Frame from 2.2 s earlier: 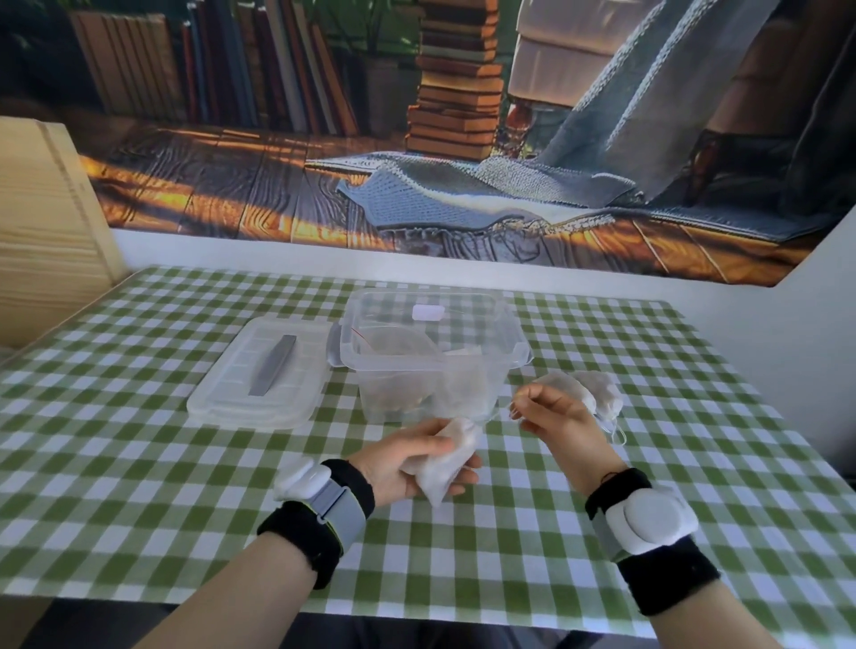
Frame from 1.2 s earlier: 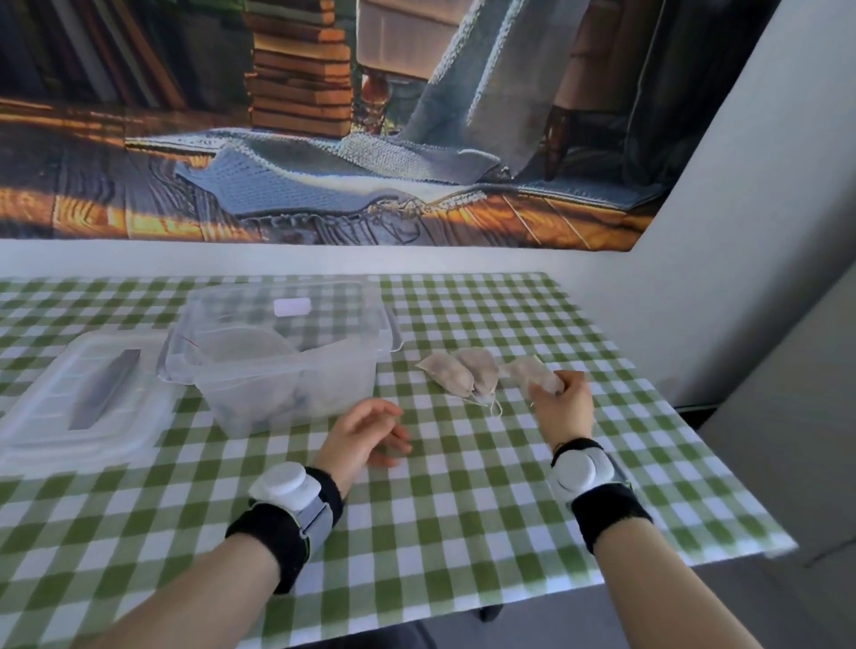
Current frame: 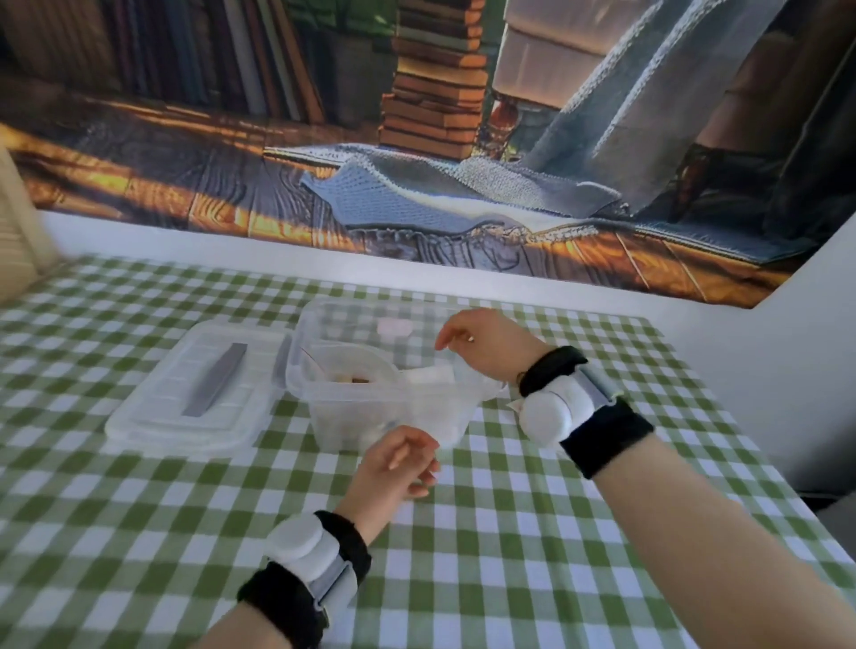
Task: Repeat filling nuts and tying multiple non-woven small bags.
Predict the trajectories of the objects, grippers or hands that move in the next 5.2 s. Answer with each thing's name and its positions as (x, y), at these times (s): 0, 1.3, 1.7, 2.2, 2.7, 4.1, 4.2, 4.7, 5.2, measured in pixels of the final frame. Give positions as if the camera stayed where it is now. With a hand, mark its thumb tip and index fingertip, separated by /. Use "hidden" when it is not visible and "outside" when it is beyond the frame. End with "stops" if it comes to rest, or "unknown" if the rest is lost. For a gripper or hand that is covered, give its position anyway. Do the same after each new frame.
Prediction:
white non-woven drawstring bag: (428, 380) (429, 365) (435, 329) (377, 480) (354, 478) (347, 484) (346, 483) (341, 482) (311, 458)
left hand: (431, 448)/(433, 453) (331, 410)/(316, 384) (333, 413)/(317, 384) (338, 438)/(368, 460) (333, 455)/(327, 458) (373, 501)/(351, 460) (373, 500)/(352, 461) (362, 497)/(355, 459) (343, 469)/(328, 443)
right hand: (451, 337)/(436, 348) (433, 355)/(441, 345) (465, 313)/(462, 298) (403, 469)/(403, 457) (379, 466)/(375, 465) (370, 472)/(370, 474) (375, 467)/(365, 463) (355, 495)/(312, 476) (343, 361)/(350, 378)

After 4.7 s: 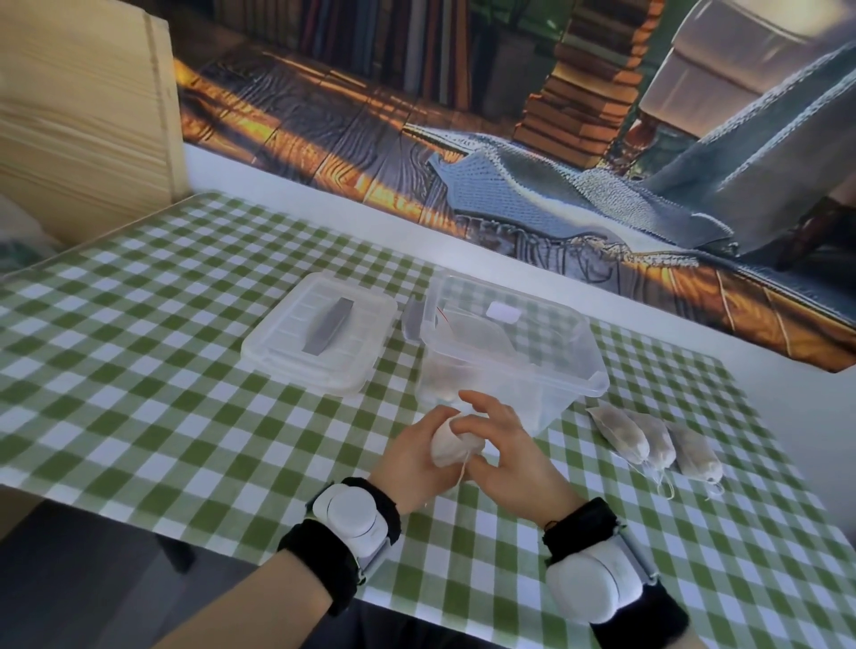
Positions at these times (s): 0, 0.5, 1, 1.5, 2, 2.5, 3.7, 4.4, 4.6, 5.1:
white non-woven drawstring bag: (453, 442) (429, 415) (427, 409) (426, 408) (426, 407) (428, 408) (442, 427) stops
handful of small round nuts: hidden hidden hidden hidden hidden hidden (475, 392) (523, 441) (521, 439) (490, 415)
left hand: (469, 460)/(469, 425) (459, 430)/(448, 405) (453, 418)/(446, 391) (452, 415)/(446, 390) (453, 414)/(446, 387) (453, 416)/(444, 388) (477, 454)/(463, 411) (477, 456)/(457, 427) (477, 452)/(454, 429) (476, 446)/(462, 404)
right hand: (470, 455)/(438, 429) (475, 336)/(475, 352) unknown

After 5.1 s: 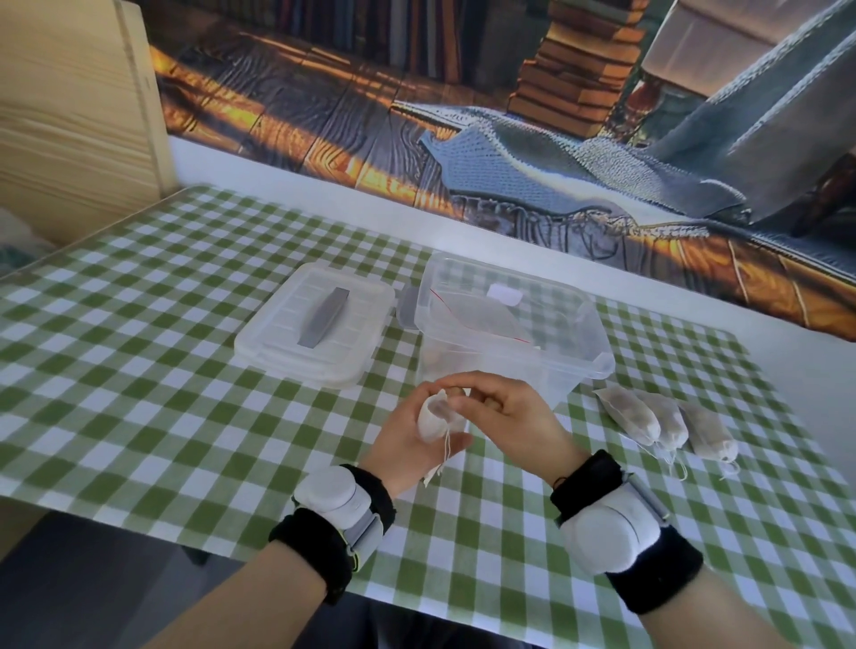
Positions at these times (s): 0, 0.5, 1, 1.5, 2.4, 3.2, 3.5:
handful of small round nuts: (490, 401) (498, 398) (487, 397) (464, 392) (496, 418) (472, 386) hidden
right hand: (449, 396)/(433, 385) (490, 386)/(500, 397) (452, 394)/(448, 393) (441, 395)/(447, 381) (488, 397)/(472, 390) (486, 389)/(464, 373) (457, 397)/(437, 375)

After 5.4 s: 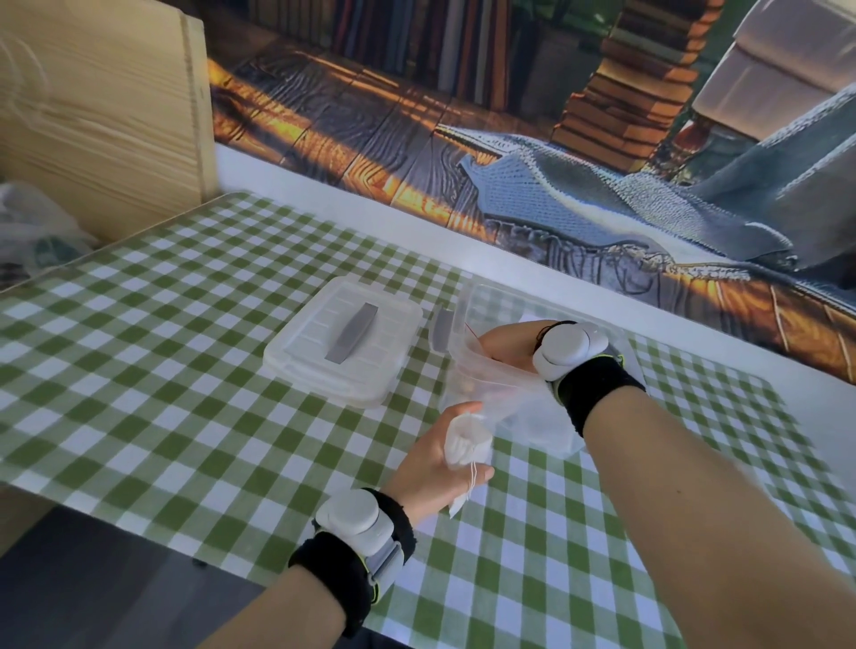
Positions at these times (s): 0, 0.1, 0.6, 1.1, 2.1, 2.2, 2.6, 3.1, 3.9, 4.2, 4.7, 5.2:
handful of small round nuts: hidden hidden hidden (558, 355) (500, 443) (502, 442) (514, 462) (518, 459) (508, 424) (507, 425) stops
left hand: (490, 464)/(484, 402) (489, 464)/(485, 402) (491, 467)/(488, 409) (491, 470)/(490, 419) (494, 472)/(494, 434) (496, 473)/(495, 433) (507, 468)/(494, 435) (495, 472)/(491, 436) (495, 473)/(492, 429) (497, 476)/(493, 435) (510, 487)/(501, 436) (511, 484)/(496, 445)
right hand: (474, 345)/(471, 346) (472, 351)/(469, 355) (475, 345)/(479, 362) (538, 331)/(527, 327) (476, 409)/(470, 423) (478, 407)/(473, 421) (516, 458)/(494, 446) (504, 440)/(504, 449) (480, 417)/(477, 430) (501, 413)/(502, 439) (489, 431)/(470, 422) (486, 428)/(470, 411)

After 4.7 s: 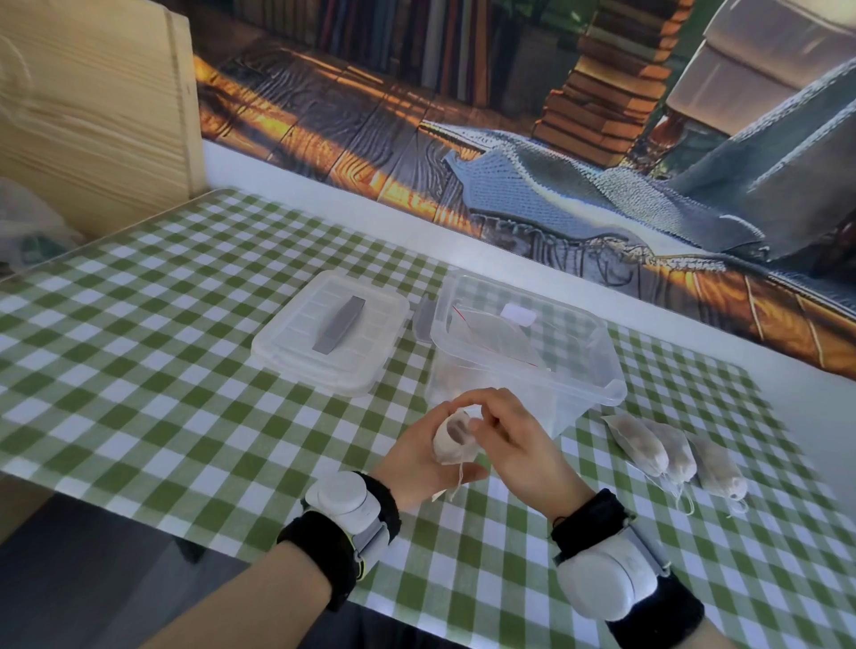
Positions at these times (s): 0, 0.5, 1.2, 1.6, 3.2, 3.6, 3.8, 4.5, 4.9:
left hand: (491, 468)/(482, 420) (492, 465)/(478, 428) (487, 461)/(480, 409) (488, 469)/(470, 434) (472, 465)/(472, 435) stops
right hand: (470, 413)/(451, 404) (467, 410)/(451, 394) (475, 415)/(468, 385) (457, 423)/(460, 406) unknown

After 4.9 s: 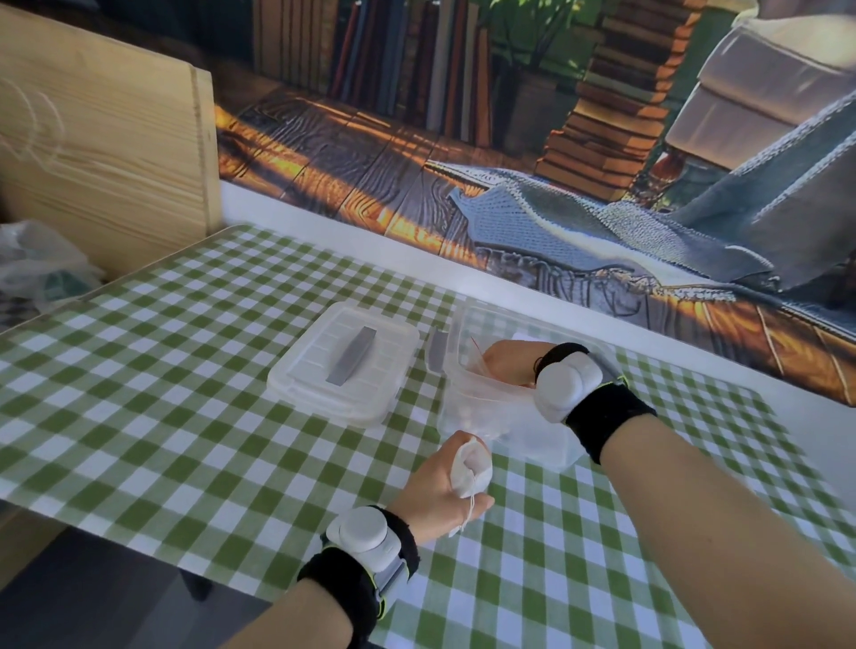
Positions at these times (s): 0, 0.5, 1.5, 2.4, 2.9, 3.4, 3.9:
handful of small round nuts: hidden hidden (509, 443) (530, 477) (500, 444) (517, 440) hidden
left hand: (489, 492)/(486, 469) (504, 505)/(483, 478) (511, 504)/(503, 446) (498, 505)/(487, 470) (491, 496)/(490, 457) (494, 499)/(485, 467) (512, 507)/(487, 467)
right hand: (473, 365)/(491, 389) (480, 384)/(476, 393) (465, 423)/(477, 446) (518, 461)/(510, 451) (491, 448)/(474, 431) (505, 439)/(500, 423) (479, 452)/(475, 432)

